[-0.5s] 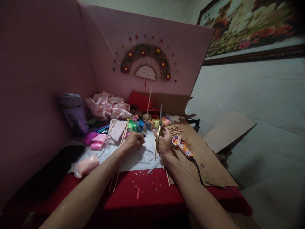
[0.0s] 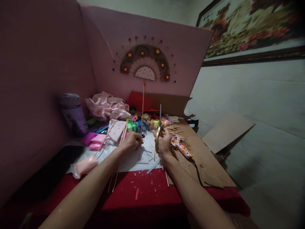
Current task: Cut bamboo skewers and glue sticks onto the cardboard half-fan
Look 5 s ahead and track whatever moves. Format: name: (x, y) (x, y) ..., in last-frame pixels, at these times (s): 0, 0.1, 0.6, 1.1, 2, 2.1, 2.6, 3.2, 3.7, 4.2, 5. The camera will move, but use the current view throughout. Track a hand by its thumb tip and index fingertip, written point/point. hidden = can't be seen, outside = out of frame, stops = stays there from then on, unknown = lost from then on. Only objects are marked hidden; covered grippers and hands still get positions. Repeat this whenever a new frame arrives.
gold-handled scissors: (159, 128) (159, 129) (157, 127) (154, 129) (149, 133) (148, 133) (148, 132) (147, 133) (145, 135) stops
long bamboo skewer: (142, 111) (143, 112) (144, 116) (148, 121) (143, 122) (142, 123) (134, 126) (132, 121) (135, 120) stops
left hand: (142, 143)/(142, 145) (142, 143)/(141, 145) (148, 146)/(145, 147) (154, 152)/(146, 153) (145, 128)/(146, 131) (145, 128)/(145, 131) (137, 123)/(137, 126) (135, 122)/(134, 124) (136, 122)/(134, 127) stops
right hand: (153, 130)/(158, 127) (153, 130)/(158, 127) (150, 131)/(155, 125) (146, 135)/(152, 128) (141, 140)/(146, 132) (141, 140)/(146, 132) (143, 136)/(146, 132) (143, 137)/(144, 132) (139, 140)/(142, 133) stops

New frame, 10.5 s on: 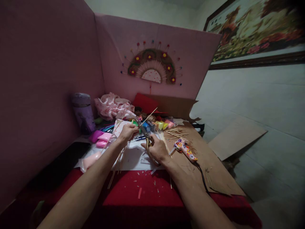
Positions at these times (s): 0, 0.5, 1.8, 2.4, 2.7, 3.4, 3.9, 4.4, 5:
gold-handled scissors: (146, 138) (147, 137) (149, 134) (148, 139) (145, 142) (143, 144) (147, 145) stops
long bamboo skewer: (140, 125) (140, 124) (139, 120) (132, 115) (132, 115) (138, 121) (149, 132) stops
left hand: (142, 128)/(138, 132) (141, 127)/(137, 131) (139, 122)/(138, 126) (133, 117)/(132, 122) (134, 118)/(132, 122) (141, 122)/(137, 127) (148, 133)/(147, 136) stops
right hand: (142, 145)/(147, 140) (142, 144)/(146, 140) (145, 139)/(145, 134) (152, 146)/(151, 141) (151, 147)/(151, 145) (149, 145)/(146, 142) (156, 133)/(152, 130) (158, 132)/(155, 131) (159, 132)/(156, 133)

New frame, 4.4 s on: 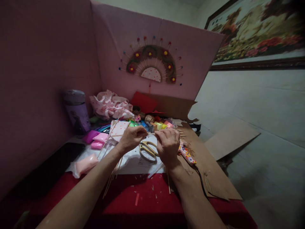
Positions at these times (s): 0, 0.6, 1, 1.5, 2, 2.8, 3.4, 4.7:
gold-handled scissors: (145, 148) (145, 148) (145, 148) (145, 148) (142, 147) (159, 135) (158, 135) (150, 139)
long bamboo skewer: (149, 133) (150, 133) (150, 133) (148, 128) (125, 108) (137, 117) (134, 114) (140, 127)
left hand: (147, 134)/(147, 136) (147, 134)/(146, 136) (147, 134)/(147, 136) (143, 129)/(146, 132) (127, 111)/(131, 117) (143, 126)/(141, 130) (142, 126)/(139, 128) (144, 123)/(145, 126)
right hand: (157, 135)/(155, 133) (158, 135)/(155, 135) (160, 138)/(155, 136) (161, 135)/(156, 132) (149, 152)/(147, 147) (153, 138)/(157, 133) (150, 138)/(156, 133) (143, 146)/(150, 137)

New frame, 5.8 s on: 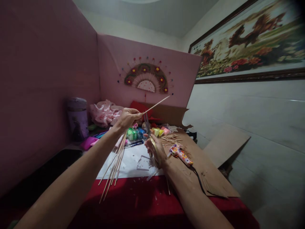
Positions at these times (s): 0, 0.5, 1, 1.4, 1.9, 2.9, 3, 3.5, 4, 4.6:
long bamboo skewer: (143, 113) (143, 121) (143, 126) stops
left hand: (146, 114)/(142, 119) (144, 122)/(142, 126) (145, 127)/(141, 131) (144, 127)/(142, 133) (143, 128)/(143, 132) (142, 127)/(142, 132) (142, 127)/(142, 130) (141, 127)/(141, 132) (139, 126)/(139, 130) (139, 125)/(139, 130)
right hand: (147, 140)/(144, 136) (144, 140)/(143, 137) (142, 142)/(142, 138) (143, 142)/(142, 139) (143, 142)/(142, 139) (141, 143)/(142, 139) stops

